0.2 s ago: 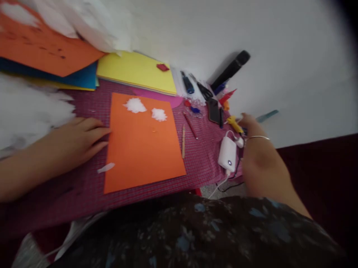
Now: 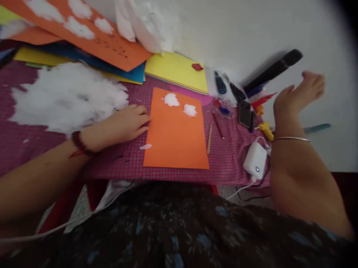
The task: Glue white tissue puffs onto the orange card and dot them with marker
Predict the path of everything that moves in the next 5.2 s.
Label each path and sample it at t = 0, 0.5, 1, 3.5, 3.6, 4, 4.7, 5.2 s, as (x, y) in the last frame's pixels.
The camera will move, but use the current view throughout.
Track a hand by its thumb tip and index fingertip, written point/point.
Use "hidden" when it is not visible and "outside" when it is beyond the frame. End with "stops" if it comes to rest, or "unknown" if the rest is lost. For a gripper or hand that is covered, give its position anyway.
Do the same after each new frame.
pointed wooden stick: (209, 139) (209, 139) (209, 139) hidden hidden (230, 114) (233, 111) (208, 115)
narrow white tissue scrap: (145, 147) (145, 148) (164, 129) (150, 104) stops
white tissue square: hidden hidden hidden hidden hidden (114, 104) (176, 99) (56, 60)
left hand: (149, 123)/(149, 122) (145, 118)/(146, 121) (162, 125)/(154, 130) (118, 90)/(113, 99) (116, 110)/(118, 109) (128, 103)/(128, 107) (174, 102)/(176, 94) (69, 67)/(60, 63)
right hand: (287, 87)/(300, 78) (149, 147)/(149, 147) (161, 130)/(166, 132) unknown

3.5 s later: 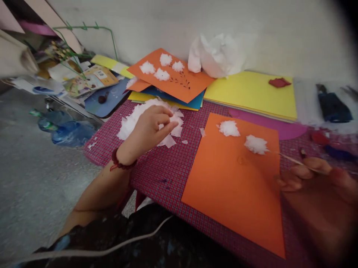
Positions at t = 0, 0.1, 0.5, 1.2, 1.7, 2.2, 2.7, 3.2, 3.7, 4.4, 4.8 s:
pointed wooden stick: hidden hidden outside outside (298, 176) (302, 176) (307, 175) (315, 178) (315, 178) (325, 180) (321, 179)
white tissue square: hidden hidden (171, 138) (237, 136) (143, 107) (190, 158) (149, 108) hidden hidden hidden hidden
white tissue square: hidden hidden hidden hidden hidden hidden hidden hidden hidden (184, 112) (185, 143)
left hand: (176, 124)/(171, 130) (171, 140)/(172, 138) (182, 138)/(181, 141) (234, 140)/(239, 131) (149, 111)/(144, 109) (181, 157)/(187, 160) (149, 116)/(148, 118) (166, 115)/(166, 118) (160, 126)/(160, 128) (179, 113)/(183, 117) (182, 145)/(192, 143)

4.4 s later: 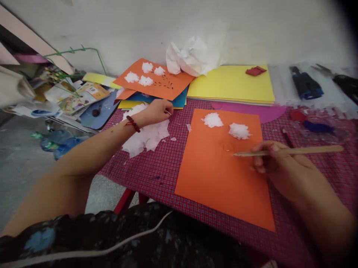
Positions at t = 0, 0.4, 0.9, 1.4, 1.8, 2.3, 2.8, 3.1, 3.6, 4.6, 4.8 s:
pointed wooden stick: (288, 151) (286, 150) (290, 155) (278, 167) (279, 168) (317, 165) (297, 145) (294, 144) (288, 142) stops
white tissue square: (169, 113) (172, 141) (178, 145) (238, 163) (240, 161) (226, 155) (218, 184) (218, 181) (217, 173) (217, 158) (218, 159)
left hand: (165, 114)/(170, 117) (169, 143)/(178, 140) (180, 147)/(184, 143) (238, 162)/(251, 135) (241, 169)/(237, 166) (225, 159)/(222, 156) (215, 178)/(216, 186) (211, 176)/(215, 183) (215, 171)/(215, 174) (216, 159)/(209, 161) (215, 161)/(209, 162)
right hand: (265, 144)/(253, 152) (263, 144)/(254, 151) (264, 145)/(257, 149) (242, 166)/(252, 162) (243, 161)/(253, 163) (278, 148)/(276, 146) (289, 132)/(268, 142) (287, 132)/(269, 142) (275, 136)/(269, 140) (272, 136)/(267, 141) (272, 136)/(268, 142)

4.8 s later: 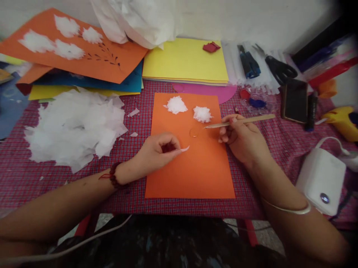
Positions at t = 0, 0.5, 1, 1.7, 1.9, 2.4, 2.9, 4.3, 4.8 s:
pointed wooden stick: (240, 121) (243, 121) (254, 116) (228, 102) (227, 102) (223, 104) (221, 103) (226, 106) (228, 106)
white tissue square: (185, 149) (196, 109) (194, 122) (197, 121) (197, 122) (197, 124) (198, 125) (193, 124) (192, 125)
left hand: (182, 151)/(177, 155) (191, 112)/(189, 118) (186, 124)/(188, 129) (190, 125)/(191, 129) (192, 125)/(192, 130) (193, 126)/(194, 130) (194, 125)/(195, 129) (191, 123)/(196, 124) (188, 121)/(194, 125)
right hand: (228, 116)/(226, 123) (230, 115)/(225, 123) (236, 111)/(231, 116) (218, 98)/(211, 112) (216, 100)/(210, 112) (213, 103)/(207, 114) (210, 105)/(205, 115) (209, 111)/(208, 118) (212, 110)/(210, 115)

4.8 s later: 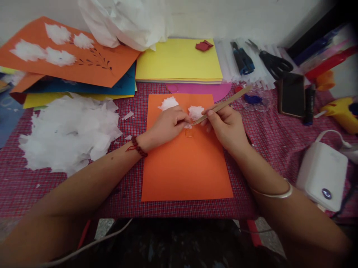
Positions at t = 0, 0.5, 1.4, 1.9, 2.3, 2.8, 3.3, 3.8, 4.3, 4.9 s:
pointed wooden stick: (222, 105) (220, 105) (235, 103) (235, 103) (233, 104) (232, 105) (235, 103) (223, 140) (224, 134) (234, 121)
white tissue square: hidden hidden hidden hidden hidden hidden (112, 144) (187, 147) (199, 148) (207, 135)
white tissue square: hidden hidden hidden hidden hidden hidden hidden (185, 148) (189, 151) (177, 190)
left hand: (183, 122)/(189, 126) (183, 124)/(187, 130) (130, 119)/(126, 117) (127, 125)/(120, 134) (88, 135)/(93, 132) (103, 151)/(101, 145) (105, 147)/(102, 150) (186, 149)/(182, 149) (187, 153)/(181, 158) (203, 132)/(200, 137)
right hand: (205, 109)/(205, 115) (206, 109)/(206, 113) (221, 108)/(221, 108) (221, 109)/(221, 108) (220, 112)/(220, 109) (219, 112)/(220, 109) (220, 110)/(219, 108) (196, 145)/(200, 139) (202, 139)/(209, 134) (214, 127)/(223, 123)

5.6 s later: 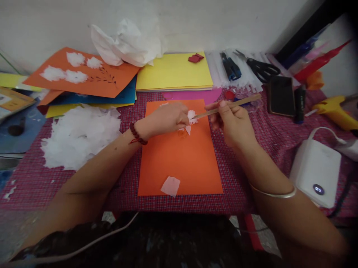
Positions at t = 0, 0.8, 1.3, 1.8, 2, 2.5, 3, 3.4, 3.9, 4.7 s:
pointed wooden stick: (228, 106) (214, 113) (210, 115) (216, 112) (214, 114) (209, 115) (210, 116) (209, 115) (214, 115) (220, 112)
left hand: (186, 126)/(185, 131) (183, 125)/(178, 131) (180, 122)/(182, 126) (181, 128)/(181, 127) (182, 124)/(180, 128) (181, 125)/(183, 129) (180, 125)/(178, 130) (179, 124)/(179, 130) (177, 125)/(181, 132) (177, 122)/(185, 125)
right hand: (218, 98)/(208, 114) (205, 105)/(204, 117) (199, 110)/(200, 121) (208, 105)/(207, 115) (203, 107)/(205, 119) (198, 108)/(200, 119) (200, 110)/(203, 120) (199, 107)/(200, 119) (204, 107)/(205, 118) (213, 109)/(210, 113)

